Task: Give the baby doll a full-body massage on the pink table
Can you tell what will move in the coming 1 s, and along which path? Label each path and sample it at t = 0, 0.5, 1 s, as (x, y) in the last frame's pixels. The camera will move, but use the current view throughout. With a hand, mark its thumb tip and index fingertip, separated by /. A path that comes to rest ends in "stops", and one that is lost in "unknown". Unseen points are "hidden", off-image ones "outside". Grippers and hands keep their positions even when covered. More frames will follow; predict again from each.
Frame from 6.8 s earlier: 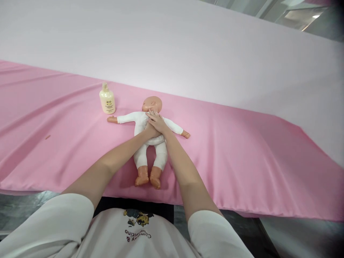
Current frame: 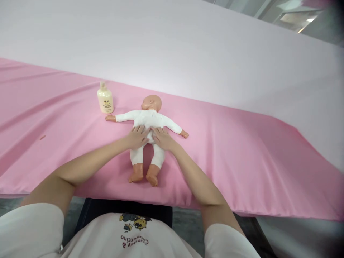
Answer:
right hand: (154, 135)/(150, 128) (156, 123)/(156, 120) (154, 118)/(155, 118)

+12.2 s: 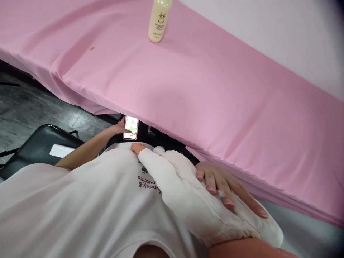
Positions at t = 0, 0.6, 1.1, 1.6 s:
left hand: (133, 132)/(128, 117) (127, 123)/(126, 117) stops
right hand: (243, 212)/(229, 193) (234, 193)/(215, 179) (245, 205)/(219, 189) (243, 194)/(221, 180)

